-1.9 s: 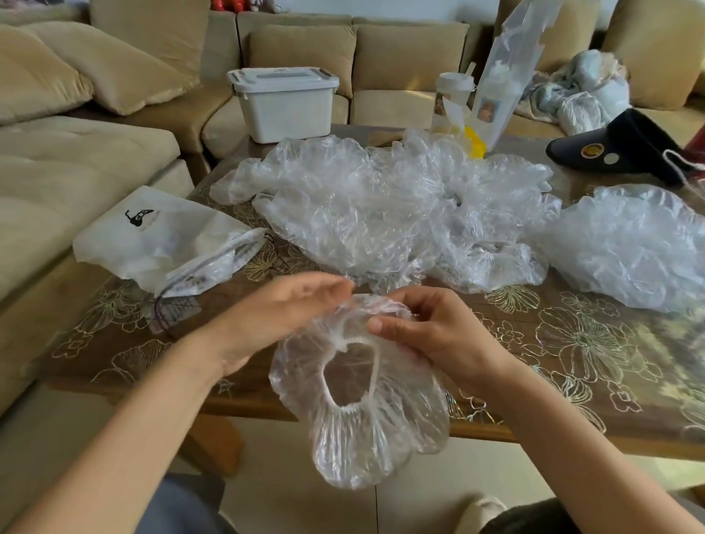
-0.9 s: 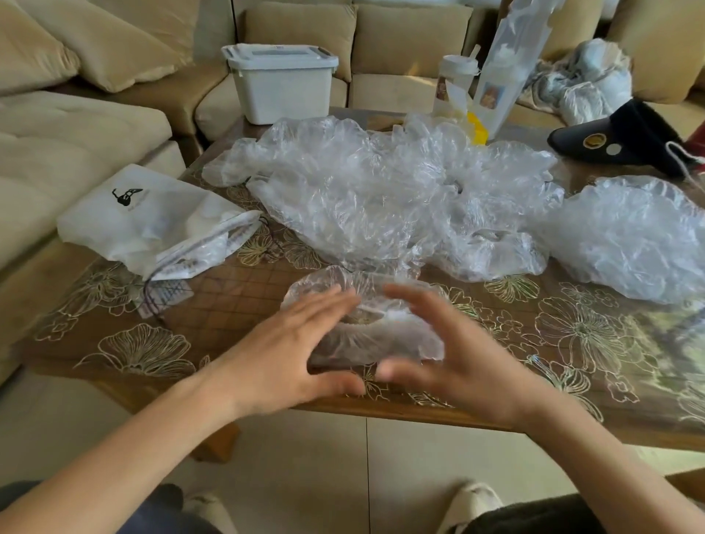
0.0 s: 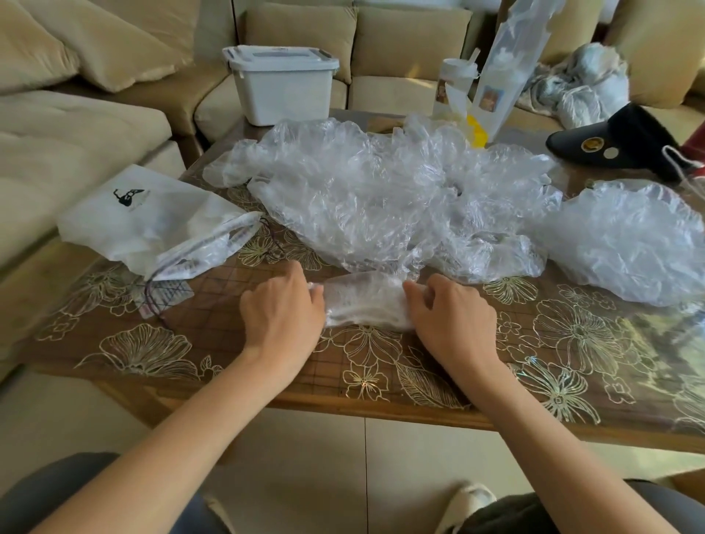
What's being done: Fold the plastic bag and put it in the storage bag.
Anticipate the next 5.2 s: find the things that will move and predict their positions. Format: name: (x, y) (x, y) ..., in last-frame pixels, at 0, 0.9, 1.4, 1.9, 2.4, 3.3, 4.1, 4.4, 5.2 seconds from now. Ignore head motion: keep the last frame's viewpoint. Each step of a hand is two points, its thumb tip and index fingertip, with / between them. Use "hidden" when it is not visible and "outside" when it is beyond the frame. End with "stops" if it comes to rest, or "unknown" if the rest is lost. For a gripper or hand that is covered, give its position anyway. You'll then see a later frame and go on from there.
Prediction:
clear elastic-rimmed plastic bag: (363, 301) (364, 396) (345, 352) (346, 366) (335, 344) (367, 307) (359, 312) (365, 315) (325, 309)
left hand: (319, 272)/(299, 270) (333, 273)/(340, 267) (341, 301)/(341, 300) (335, 273)/(366, 315) (344, 302)/(361, 307) (367, 340)/(385, 302) (354, 305)/(364, 292) (356, 311)/(376, 300) (311, 277)/(328, 287)
right hand: (409, 276)/(429, 305) (333, 333)/(340, 341) (362, 295)/(349, 291) (386, 304)/(359, 311) (374, 378)/(336, 308) (359, 342)/(359, 331) (365, 353)/(354, 352) (367, 328)/(365, 318) (321, 305)/(339, 302)

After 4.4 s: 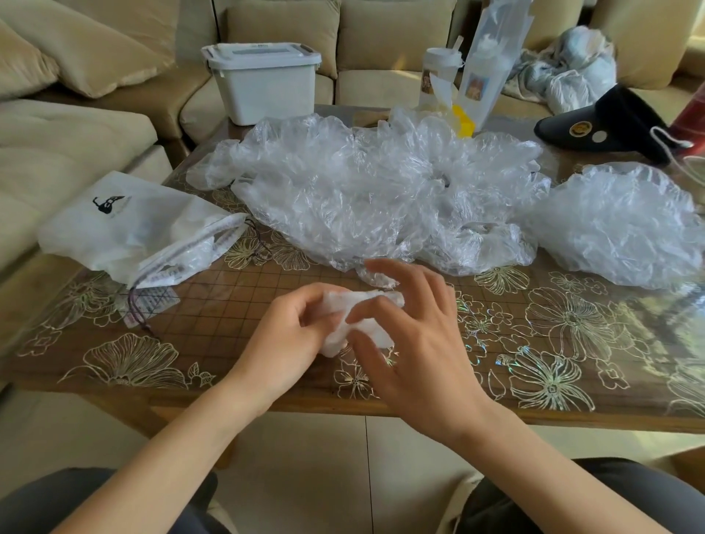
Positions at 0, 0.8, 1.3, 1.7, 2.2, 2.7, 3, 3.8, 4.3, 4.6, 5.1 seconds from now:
clear elastic-rimmed plastic bag: (352, 314) (311, 309) (260, 300) (246, 288) (175, 253) hidden hidden hidden hidden hidden hidden
clear elastic-rimmed plastic bag: hidden hidden hidden hidden hidden hidden hidden (330, 260) (369, 302) (358, 299) (355, 336)
white drawstring storage bag: (139, 230) (139, 230) (139, 230) (117, 223) (85, 235) (98, 239) (130, 241) (143, 244) stops
left hand: (344, 310)/(363, 298) (295, 277)/(314, 286) (239, 270)/(257, 279) (179, 268)/(189, 254) (118, 274)/(134, 226) (154, 287)/(179, 238) (209, 288)/(218, 272) (309, 266)/(322, 248) (334, 310)/(350, 296) (314, 284)/(333, 297) (305, 272)/(306, 255)
right hand: (354, 327)/(352, 316) (305, 306)/(325, 302) (254, 306)/(268, 284) (250, 291)/(253, 281) (165, 267)/(159, 266) (204, 316)/(196, 288) (324, 270)/(320, 249) (348, 297)/(343, 275) (369, 354)/(367, 295) (440, 282)/(430, 290) (410, 283)/(400, 264)

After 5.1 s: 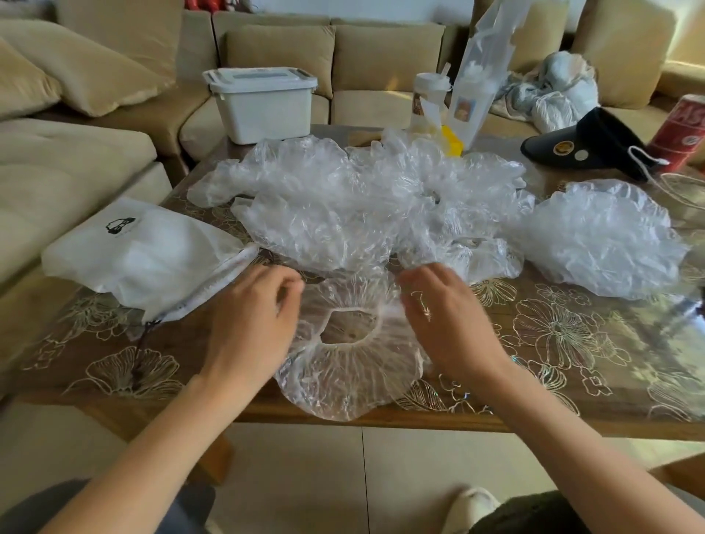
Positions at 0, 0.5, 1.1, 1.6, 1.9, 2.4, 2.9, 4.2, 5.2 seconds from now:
clear elastic-rimmed plastic bag: (350, 347) (352, 352) (352, 351) (339, 331) (339, 320) (334, 316) (348, 422) (337, 380) (334, 335)
left hand: (303, 286)/(303, 270) (359, 372)/(347, 298) (339, 369)/(336, 347) (308, 364)/(318, 359) (297, 297)/(293, 339) (287, 295)/(263, 296) (318, 326)/(303, 325) (319, 292)/(362, 326) (330, 317)/(328, 309)
right hand: (402, 296)/(393, 278) (377, 353)/(374, 310) (388, 384)/(384, 344) (394, 379)/(383, 344) (376, 308)/(378, 320) (379, 280)/(387, 281) (305, 331)/(290, 312) (380, 332)/(343, 338) (329, 369)/(327, 382)

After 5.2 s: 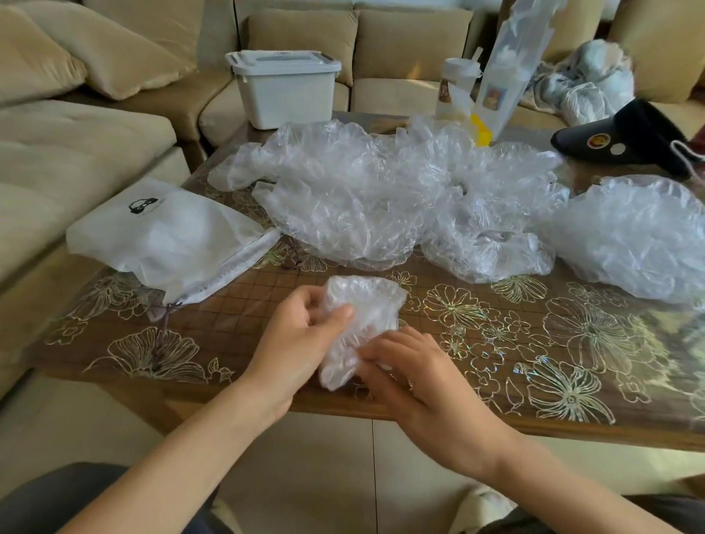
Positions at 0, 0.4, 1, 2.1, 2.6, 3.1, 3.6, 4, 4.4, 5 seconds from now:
clear elastic-rimmed plastic bag: (358, 325) (381, 315) (364, 313) (302, 314) (246, 281) (208, 277) hidden hidden hidden hidden
clear elastic-rimmed plastic bag: hidden hidden hidden hidden hidden hidden hidden (308, 210) (308, 210) (424, 290)
white drawstring storage bag: (171, 241) (171, 241) (171, 241) (171, 241) (149, 221) (134, 233) (154, 245) (167, 232) (173, 247) (173, 247)
left hand: (354, 306)/(351, 298) (396, 340)/(399, 310) (361, 332)/(378, 310) (287, 291)/(293, 298) (180, 251)/(189, 225) (153, 253)/(157, 214) (214, 292)/(187, 228) (228, 265)/(223, 225) (273, 243)/(278, 231) (372, 262)/(365, 272)
right hand: (353, 359)/(350, 372) (374, 342)/(383, 368) (377, 336)/(366, 335) (285, 321)/(304, 308) (237, 283)/(242, 273) (207, 276)/(205, 279) (204, 280)/(193, 278) (330, 241)/(336, 211) (354, 214)/(344, 199) (459, 225)/(426, 229)

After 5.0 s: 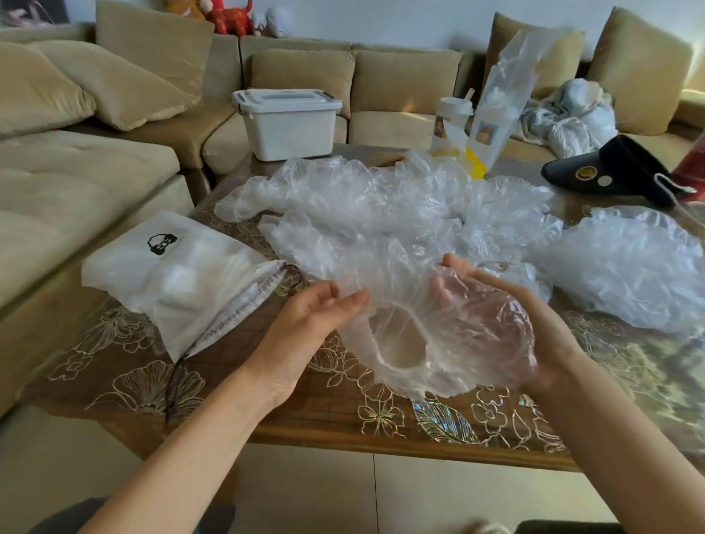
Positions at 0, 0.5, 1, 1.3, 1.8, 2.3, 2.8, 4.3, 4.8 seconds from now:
clear elastic-rimmed plastic bag: (430, 325) (401, 347) (393, 371) (381, 360) (381, 376) (400, 377) (397, 373) (386, 337) (391, 426)
left hand: (380, 299)/(371, 306) (349, 298)/(330, 315) (339, 305)/(328, 318) (348, 299)/(341, 316) (327, 322)/(306, 306) (386, 393)/(386, 320) (368, 451)/(375, 381) (354, 293)/(366, 296) (362, 313)/(376, 311)
right hand: (463, 263)/(430, 266) (450, 330)/(449, 308) (447, 331)/(433, 312) (402, 367)/(405, 325) (423, 379)/(415, 331) (418, 453)/(419, 339) (426, 437)/(409, 400) (451, 314)/(452, 301) (377, 374)/(374, 375)

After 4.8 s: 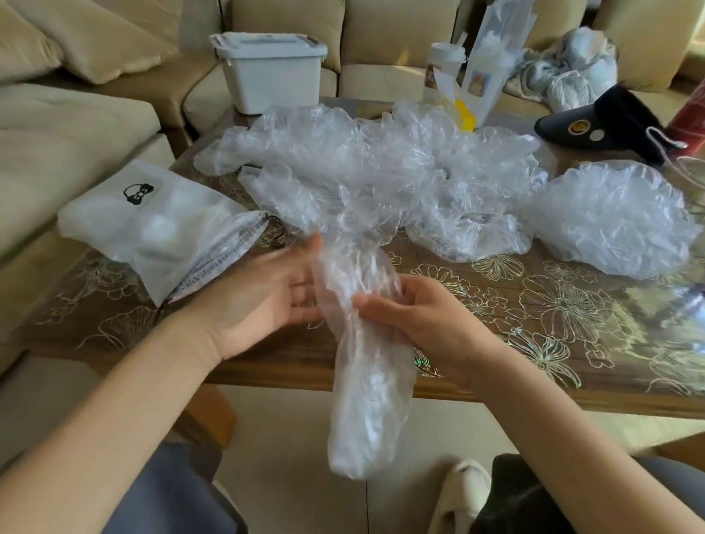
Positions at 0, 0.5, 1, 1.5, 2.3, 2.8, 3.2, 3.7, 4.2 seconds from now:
clear elastic-rimmed plastic bag: (366, 358) (322, 357) (320, 356) (325, 314) (355, 288) (336, 294) (337, 297) (298, 274) (275, 282)
left hand: (334, 247)/(354, 255) (332, 298)/(340, 290) (331, 277)/(367, 311) (338, 292)/(351, 304) (365, 301)/(375, 275) (341, 308)/(352, 272) (363, 297)/(364, 283) (283, 253)/(309, 250) (225, 266)/(195, 213)
right hand: (351, 309)/(351, 314) (344, 299)/(328, 290) (372, 299)/(347, 313) (334, 364)/(314, 323) (354, 312)/(352, 315) (355, 320)/(344, 313) (341, 296)/(342, 309) (333, 233)/(334, 236) (282, 272)/(283, 265)

